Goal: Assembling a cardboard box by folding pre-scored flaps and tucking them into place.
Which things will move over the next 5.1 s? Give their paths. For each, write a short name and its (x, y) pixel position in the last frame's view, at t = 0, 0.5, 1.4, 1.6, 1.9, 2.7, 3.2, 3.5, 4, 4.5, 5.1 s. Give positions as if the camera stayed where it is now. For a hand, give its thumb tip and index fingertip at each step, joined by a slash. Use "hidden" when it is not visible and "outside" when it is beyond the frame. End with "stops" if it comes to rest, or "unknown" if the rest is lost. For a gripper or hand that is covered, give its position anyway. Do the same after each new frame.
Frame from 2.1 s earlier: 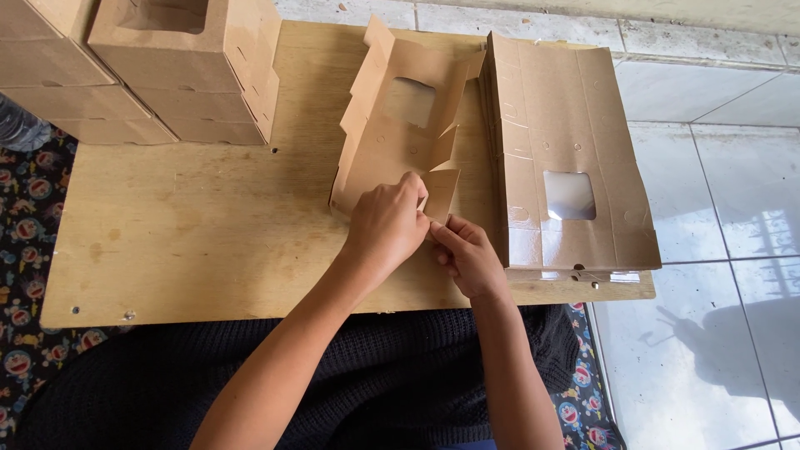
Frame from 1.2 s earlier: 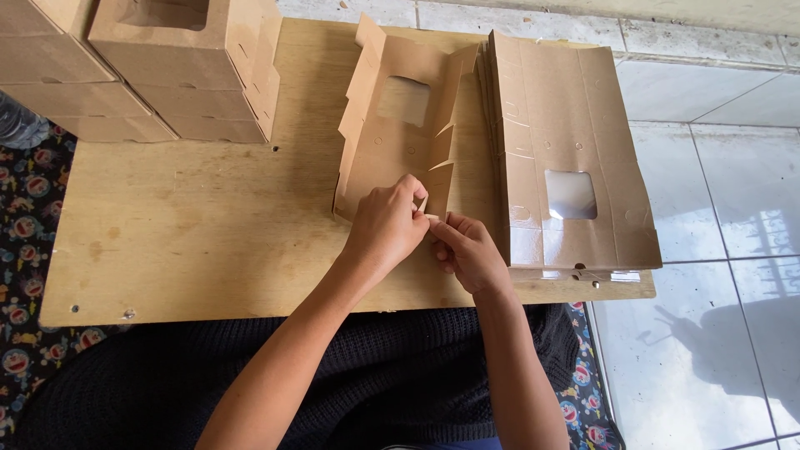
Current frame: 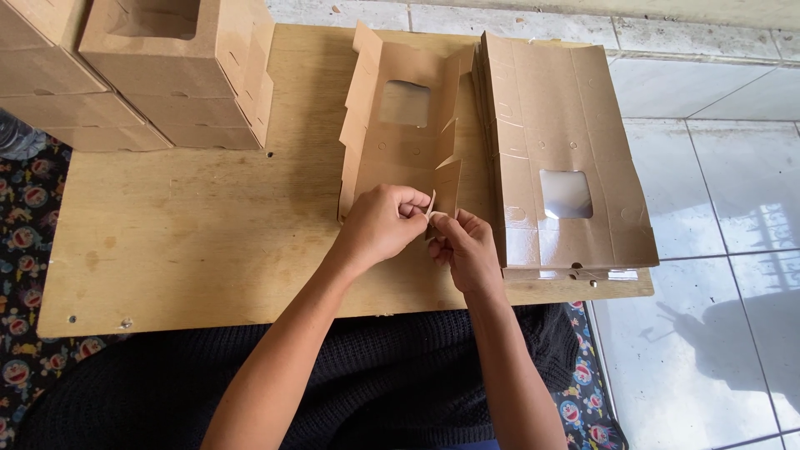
brown cardboard window box: (400, 139) (407, 136) (416, 136) (417, 136) (407, 135) (399, 135) (393, 135) (383, 135) (385, 133) (379, 137) (375, 141)
left hand: (420, 223)/(430, 207) (417, 226)/(433, 215) (424, 224)/(440, 208) (422, 219)/(437, 206) (420, 217)/(436, 204) (420, 225)/(425, 221) (424, 223)/(421, 216) (424, 219)/(426, 213) (427, 216)/(432, 214) (416, 209)/(425, 212) (329, 132)/(340, 123)
right hand: (432, 216)/(437, 227) (435, 215)/(436, 229) (445, 218)/(454, 233) (446, 217)/(449, 232) (446, 219)/(447, 230) (436, 220)/(439, 225) (443, 212)/(436, 217) (440, 214)/(436, 215) (439, 213)/(436, 213) (430, 216)/(438, 228) (428, 197)/(449, 214)

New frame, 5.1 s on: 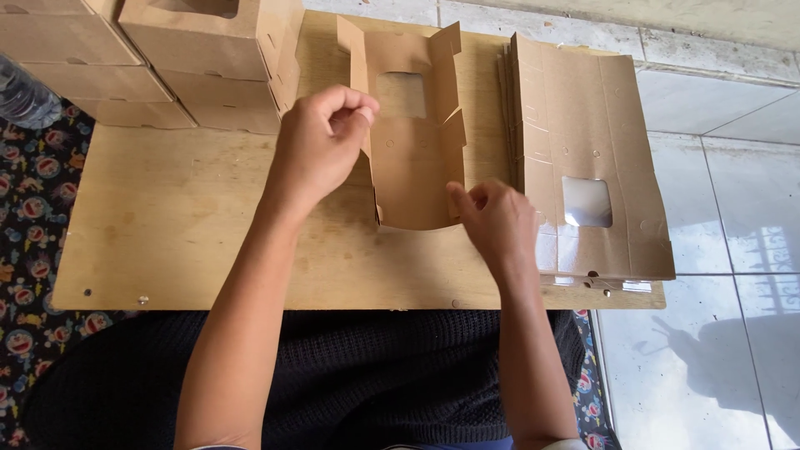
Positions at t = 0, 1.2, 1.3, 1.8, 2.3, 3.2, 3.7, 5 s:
brown cardboard window box: (408, 131) (431, 124) (430, 127) (425, 122) (430, 129) (432, 131) (434, 131) (436, 121)
left hand: (366, 118)/(378, 110) (358, 173)/(359, 163) (366, 171)/(367, 160) (364, 173)/(366, 168) (369, 163)/(369, 174) (376, 170)/(378, 174) (378, 177)/(382, 183) (386, 167)/(388, 166)
right hand: (453, 191)/(471, 210) (403, 168)/(397, 181) (400, 170)/(396, 183) (390, 164)/(395, 179) (388, 162)/(396, 176) (393, 154)/(393, 168) (394, 155)/(393, 166) (395, 164)/(394, 163)

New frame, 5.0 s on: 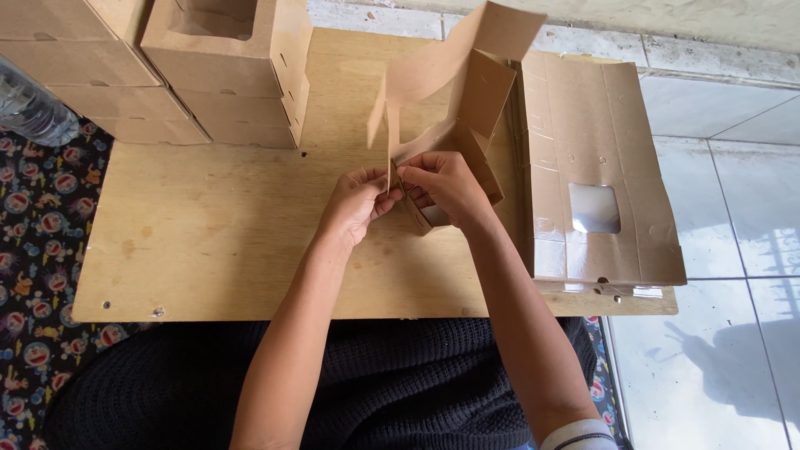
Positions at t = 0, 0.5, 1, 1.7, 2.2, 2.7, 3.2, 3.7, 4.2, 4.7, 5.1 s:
brown cardboard window box: (440, 132) (446, 140) (448, 145) (460, 132) (430, 135) (418, 133) (433, 143) (432, 141) (432, 147) stops
left hand: (392, 178)/(394, 176) (395, 168)/(396, 173) (409, 185)/(373, 165) (528, 149)/(529, 158) (488, 134)/(488, 147) (452, 130)/(455, 147) (439, 204)/(454, 217) (458, 175)/(454, 181) (445, 180)/(449, 177) (444, 178)/(454, 172) (450, 180)/(459, 172)
right hand: (401, 175)/(400, 174) (396, 171)/(397, 179) (463, 164)/(461, 163) (489, 191)/(492, 205) (485, 190)/(481, 197) (492, 182)/(487, 193) (484, 182)/(480, 180) (475, 187)/(474, 199) (474, 179)/(472, 196) (469, 188)/(477, 200) (475, 181)/(480, 191)

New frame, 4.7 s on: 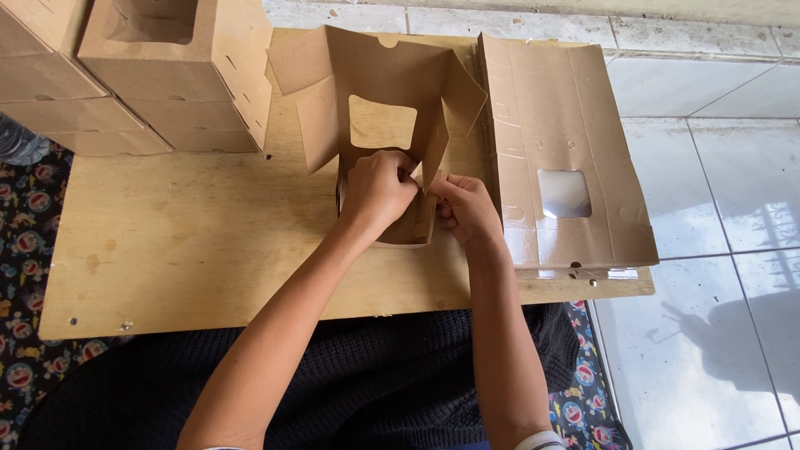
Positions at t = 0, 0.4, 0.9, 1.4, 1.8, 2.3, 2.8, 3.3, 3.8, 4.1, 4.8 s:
brown cardboard window box: (385, 146) (384, 147) (387, 145) (392, 143) (392, 142) (394, 152) (391, 152) (395, 145) (397, 149) (402, 146) (394, 145)
left hand: (404, 177)/(415, 170) (407, 178)/(418, 169) (420, 177)/(422, 166) (425, 174)/(429, 168) (420, 185)/(428, 170) (420, 190)/(427, 173) (419, 175)/(419, 178) (418, 181)/(423, 177) (426, 180)/(431, 179) (427, 179)/(424, 180) (401, 195)/(408, 177)
right hand: (429, 186)/(437, 197) (435, 178)/(440, 187) (430, 177)/(438, 185) (433, 175)/(437, 185) (430, 175)/(436, 184) (443, 184)/(443, 189) (442, 177)/(437, 180) (434, 170)/(436, 175) (435, 168)/(434, 173) (435, 168)/(435, 176) (442, 170)/(437, 170)

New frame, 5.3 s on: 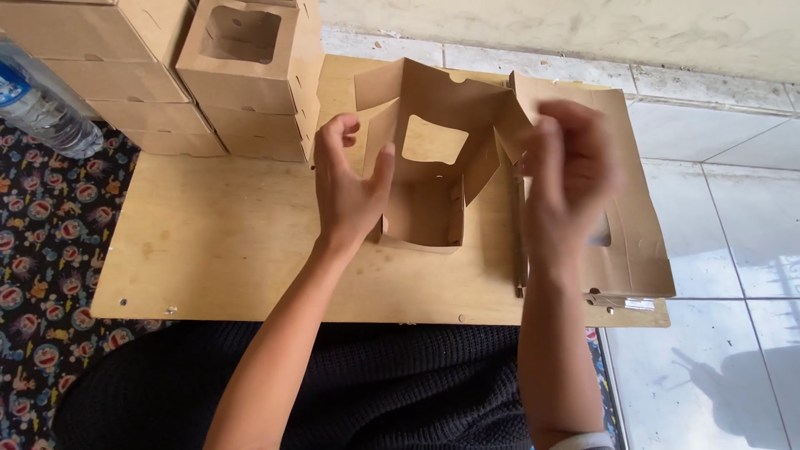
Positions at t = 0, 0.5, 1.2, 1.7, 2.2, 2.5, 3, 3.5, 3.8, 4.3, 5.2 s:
brown cardboard window box: (431, 165) (435, 161) (452, 171) (456, 167) (460, 161) (462, 163) (463, 159) (465, 160) (467, 166) stops
left hand: (390, 148)/(357, 116) (380, 149)/(379, 140) (401, 165)/(401, 156) (404, 182)/(401, 172) (417, 195)/(413, 192) (419, 200)/(413, 200) (423, 198)/(422, 193) (418, 172)/(418, 164) (435, 172)/(435, 167) (436, 172)/(436, 168) (431, 175)/(428, 172)
right hand: (546, 120)/(538, 106) (380, 70)/(394, 114) (423, 178)/(435, 191) (422, 188)/(424, 191) (496, 151)/(494, 165) (490, 174)/(482, 163) (471, 150)/(476, 121) (457, 175)/(466, 180) (436, 181)/(451, 190) (437, 181)/(445, 185) (434, 185)/(444, 191)

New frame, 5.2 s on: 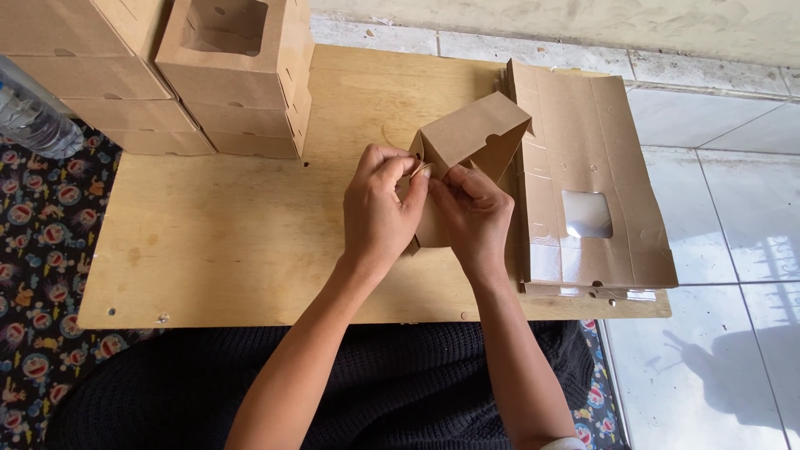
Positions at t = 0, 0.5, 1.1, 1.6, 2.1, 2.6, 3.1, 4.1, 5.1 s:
left hand: (424, 173)/(420, 170) (429, 181)/(424, 177) (432, 177)/(426, 175) (424, 177)/(421, 173) (433, 179)/(428, 183) (435, 182)/(429, 189) (433, 186)/(424, 193) (436, 184)/(428, 190) (439, 179)/(436, 175)
right hand: (427, 183)/(437, 189) (431, 187)/(440, 186) (444, 184)/(449, 183) (448, 179)/(451, 178) (450, 178)/(452, 175) (447, 180)/(450, 179) (447, 179)/(451, 177) (451, 180)/(455, 181) (441, 186)/(450, 180)

